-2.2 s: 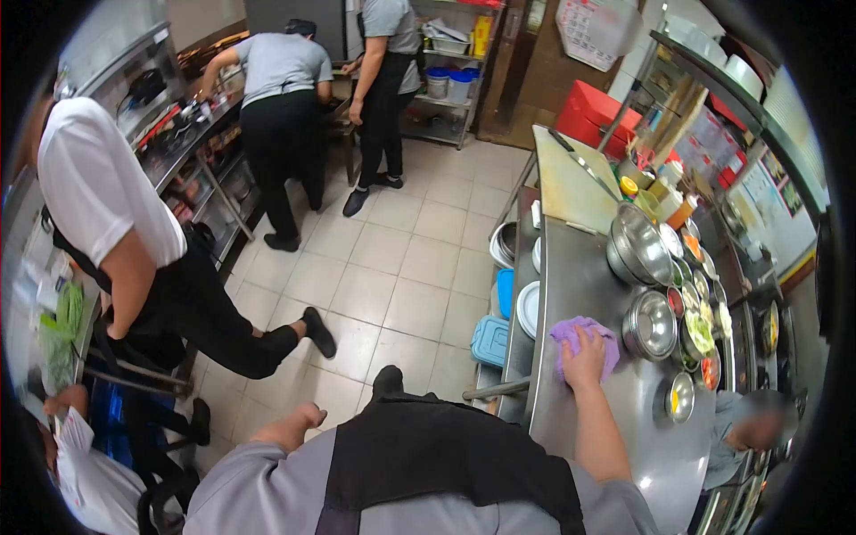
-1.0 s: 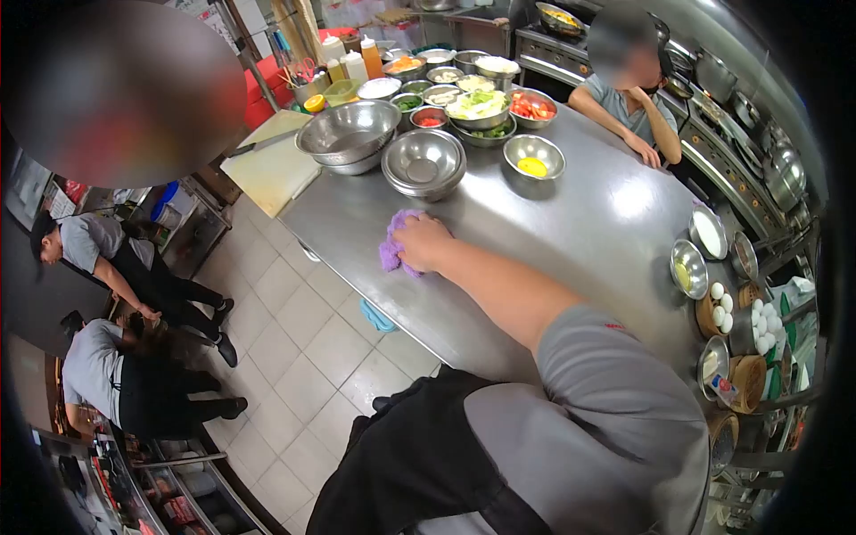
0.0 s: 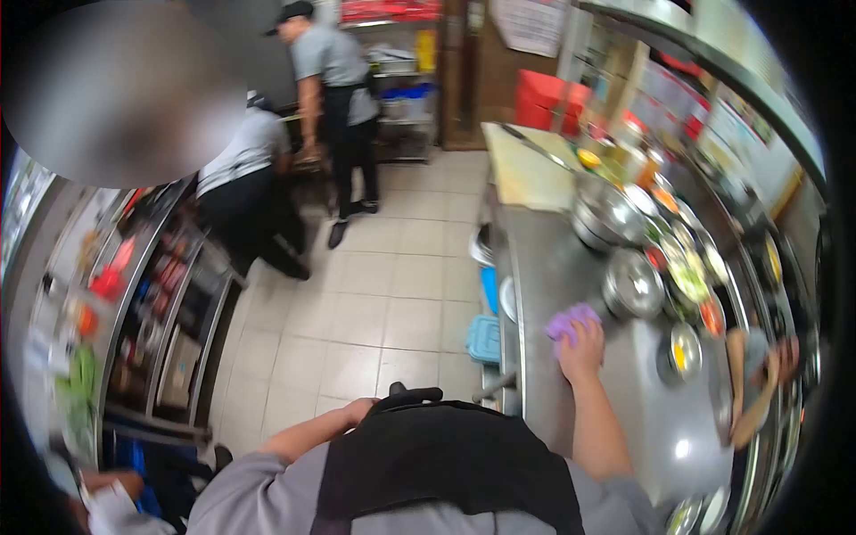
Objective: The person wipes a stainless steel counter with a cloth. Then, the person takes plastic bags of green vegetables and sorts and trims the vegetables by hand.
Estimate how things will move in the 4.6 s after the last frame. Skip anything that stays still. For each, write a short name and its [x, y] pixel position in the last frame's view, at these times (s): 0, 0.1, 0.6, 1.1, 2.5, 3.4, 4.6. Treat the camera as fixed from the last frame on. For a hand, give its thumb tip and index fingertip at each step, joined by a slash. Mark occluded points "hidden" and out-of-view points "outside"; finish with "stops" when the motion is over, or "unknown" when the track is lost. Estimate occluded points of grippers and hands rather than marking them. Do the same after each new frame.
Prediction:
purple cloth: [574, 329] [570, 330] [582, 338] [593, 346] [590, 337] [571, 320] [569, 322]
left hand: [387, 419]/[386, 409] [373, 427]/[366, 417] [377, 404]/[368, 399] [395, 401]/[385, 396] [397, 396]/[388, 396] [331, 435]/[323, 436] [341, 433]/[335, 437]
right hand: [565, 336]/[573, 321] [563, 338]/[571, 324] [567, 342]/[574, 326] [559, 443]/[560, 439] [544, 338]/[551, 319] [572, 310]/[575, 302] [572, 310]/[575, 304]

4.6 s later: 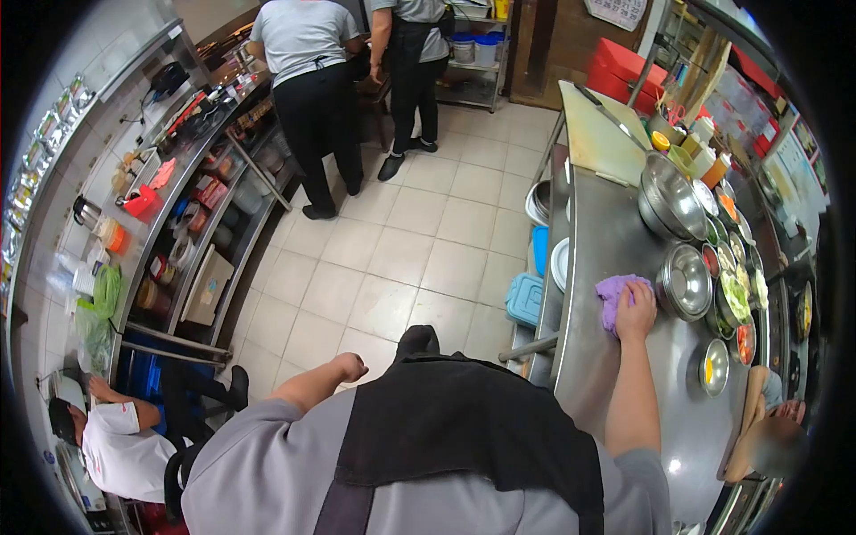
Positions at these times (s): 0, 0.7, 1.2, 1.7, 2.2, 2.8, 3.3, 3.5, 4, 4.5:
left hand: [367, 369]/[360, 372] [359, 366]/[356, 367] [369, 349]/[364, 350] [507, 460]/[584, 462] outside outside/[581, 531] outside/[610, 507] outside/[609, 489] outside/[601, 452] [539, 402]/[583, 369]

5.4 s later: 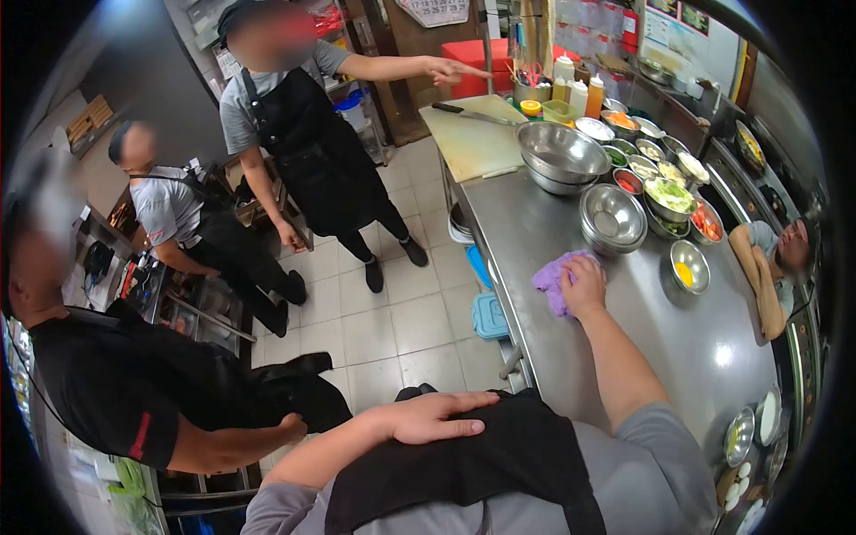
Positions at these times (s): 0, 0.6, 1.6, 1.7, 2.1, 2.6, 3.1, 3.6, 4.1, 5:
purple cloth: [563, 280] [580, 298] stops
left hand: [479, 429]/[496, 397] [488, 428]/[492, 396] [480, 392]/[469, 397] [479, 391]/[470, 402] [475, 397]/[472, 405] [480, 389]/[475, 405] [490, 386]/[479, 406] stops
right hand: [565, 272]/[567, 265] [576, 294]/[578, 287] stops

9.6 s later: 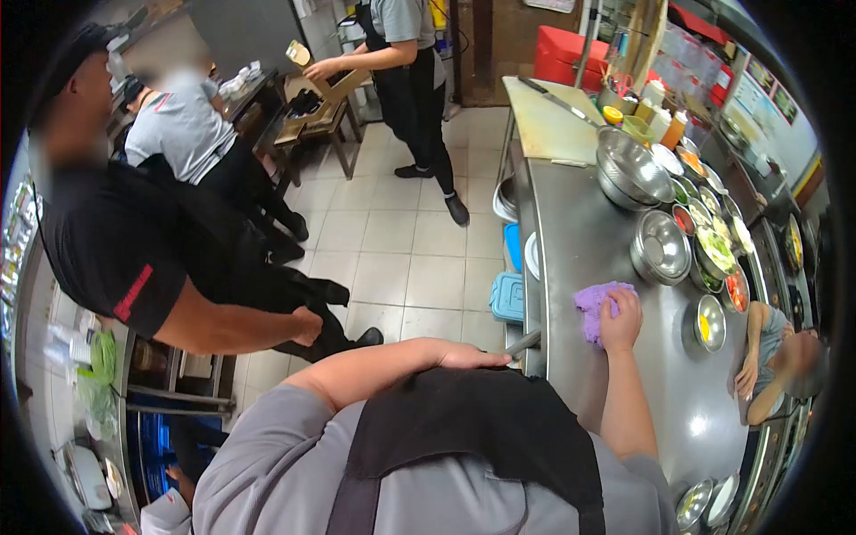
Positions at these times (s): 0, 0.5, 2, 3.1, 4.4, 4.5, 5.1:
purple cloth: [603, 310] [603, 311] [601, 309] [557, 296] [549, 263] [552, 276] [599, 287]
left hand: [511, 359]/[497, 382] [508, 357]/[499, 378] [516, 366]/[495, 385] [505, 364]/[486, 384] [496, 371]/[491, 388] [496, 369]/[492, 387] [471, 357]/[475, 378]
right hand: [606, 302]/[611, 295] [608, 300]/[612, 294] [607, 302]/[612, 295] [545, 296]/[549, 282] [542, 265]/[550, 242] [544, 277]/[552, 253] [599, 278]/[609, 265]

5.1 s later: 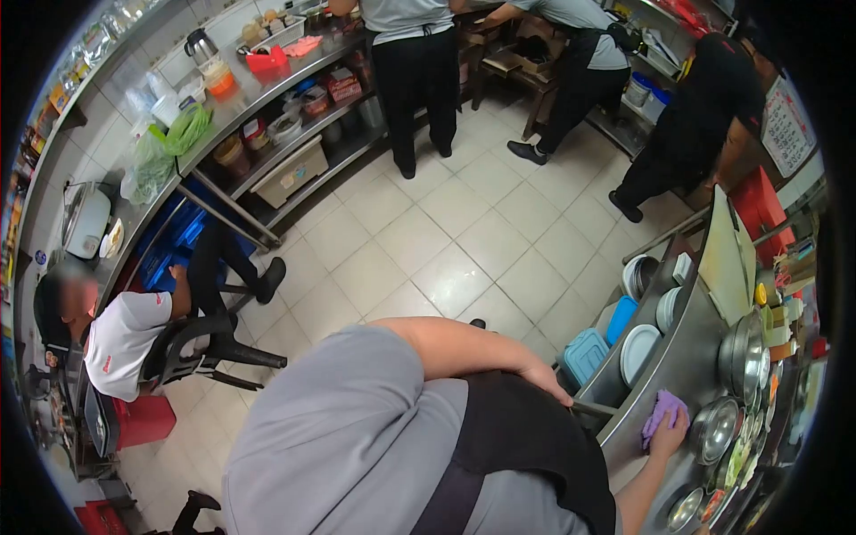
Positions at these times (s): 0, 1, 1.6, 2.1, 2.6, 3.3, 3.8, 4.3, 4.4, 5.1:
left hand: [572, 404]/[551, 418] [526, 369]/[536, 367] [333, 201]/[362, 196] [236, 181]/[246, 174] [206, 172]/[209, 177] [145, 154]/[138, 150] [149, 149]/[147, 148] [191, 133]/[190, 133] [189, 130]/[188, 132] [178, 130]/[176, 133]
right hand: [670, 412]/[681, 408] [672, 404]/[680, 398] [444, 282]/[449, 275] [352, 193]/[354, 189] [273, 127]/[271, 127] [190, 114]/[189, 115] [202, 121]/[202, 121] [194, 116]/[197, 119] stops

